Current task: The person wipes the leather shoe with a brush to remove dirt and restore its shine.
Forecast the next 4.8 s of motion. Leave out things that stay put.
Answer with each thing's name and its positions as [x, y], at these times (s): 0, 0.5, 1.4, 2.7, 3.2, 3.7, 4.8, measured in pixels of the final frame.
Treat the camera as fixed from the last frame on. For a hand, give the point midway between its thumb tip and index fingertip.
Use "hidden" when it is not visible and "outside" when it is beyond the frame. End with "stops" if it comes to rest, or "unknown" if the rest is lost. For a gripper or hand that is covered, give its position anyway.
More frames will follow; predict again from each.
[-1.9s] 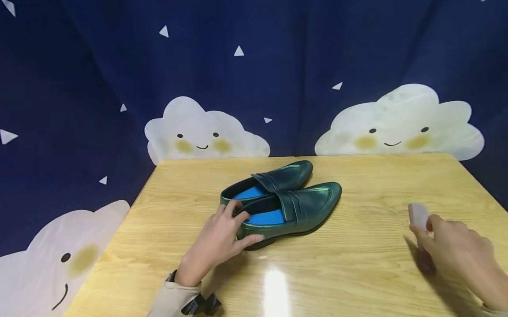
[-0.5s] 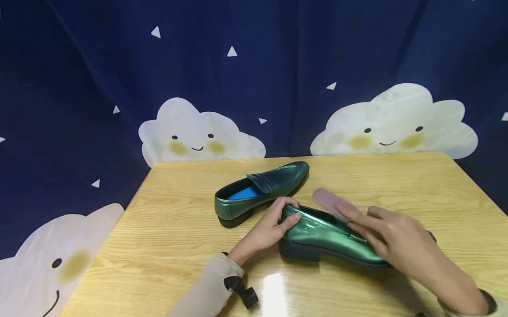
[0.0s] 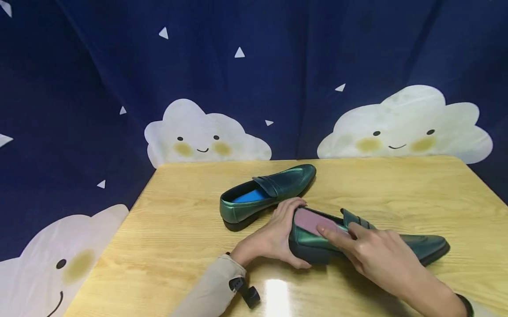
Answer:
pink shoe brush: [321, 226] [322, 228] [322, 237] [337, 224] [347, 223] [344, 232] [357, 228]
right hand: [329, 241] [331, 239] [334, 245] [344, 240] [354, 240] [357, 243] [367, 244]

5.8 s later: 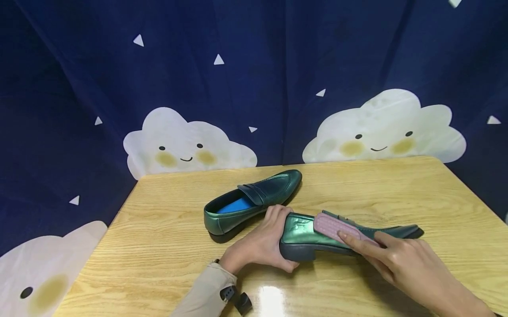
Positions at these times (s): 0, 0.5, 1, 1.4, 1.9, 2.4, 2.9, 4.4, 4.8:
pink shoe brush: [343, 232] [344, 231] [337, 242] [340, 246] [346, 244] [358, 237] [367, 235] [377, 236] [378, 237]
right hand: [353, 250] [354, 249] [350, 255] [354, 259] [355, 261] [359, 254] [371, 253] [381, 255] [384, 257]

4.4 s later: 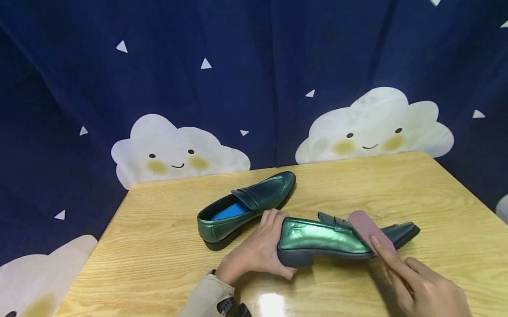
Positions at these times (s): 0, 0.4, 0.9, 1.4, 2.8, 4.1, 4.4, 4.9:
pink shoe brush: [373, 236] [374, 236] [375, 237] [367, 243] [380, 236] [385, 235] [381, 237] [387, 234]
right hand: [378, 254] [381, 256] [381, 255] [378, 258] [387, 256] [393, 253] [391, 253] [394, 251]

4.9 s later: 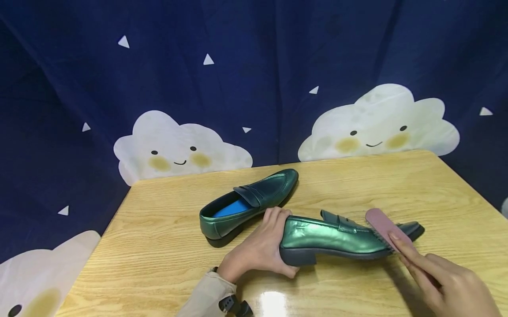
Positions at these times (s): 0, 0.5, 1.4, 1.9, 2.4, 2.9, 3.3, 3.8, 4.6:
green leather loafer: [346, 238] [346, 238] [347, 238] [346, 238] [347, 238] [347, 238] [347, 237] [348, 238] [349, 250]
pink shoe brush: [391, 233] [399, 230] [405, 228] [413, 227] [405, 230] [403, 231] [416, 226] [430, 224] [405, 240]
right hand: [398, 250] [403, 247] [408, 245] [416, 241] [414, 248] [416, 253] [425, 240] [439, 237] [421, 254]

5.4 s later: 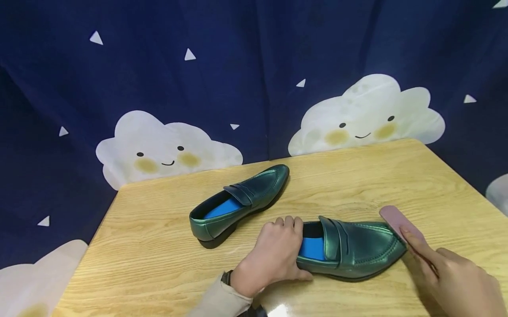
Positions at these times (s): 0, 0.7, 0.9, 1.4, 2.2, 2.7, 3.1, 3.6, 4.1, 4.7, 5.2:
pink shoe brush: [404, 229] [408, 229] [390, 233] [384, 236] [383, 235] [381, 237] [379, 237] [375, 242] [371, 250] [397, 234] [375, 232]
right hand: [410, 238] [415, 240] [403, 244] [399, 247] [398, 250] [392, 246] [390, 248] [389, 253] [380, 261] [405, 246] [385, 243]

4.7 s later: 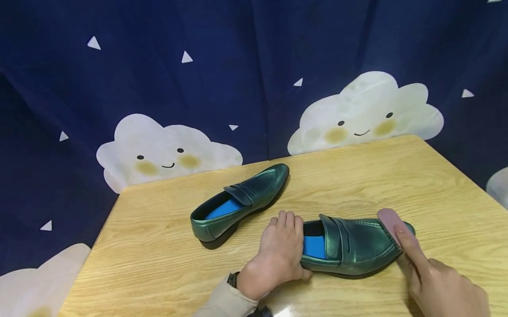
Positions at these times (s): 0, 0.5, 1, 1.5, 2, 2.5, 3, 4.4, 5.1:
pink shoe brush: [397, 231] [375, 229] [365, 233] [377, 232] [383, 228] [374, 238] [373, 238] [364, 240] [347, 244]
right hand: [405, 242] [385, 239] [377, 241] [386, 242] [392, 240] [384, 245] [383, 251] [372, 250] [353, 255]

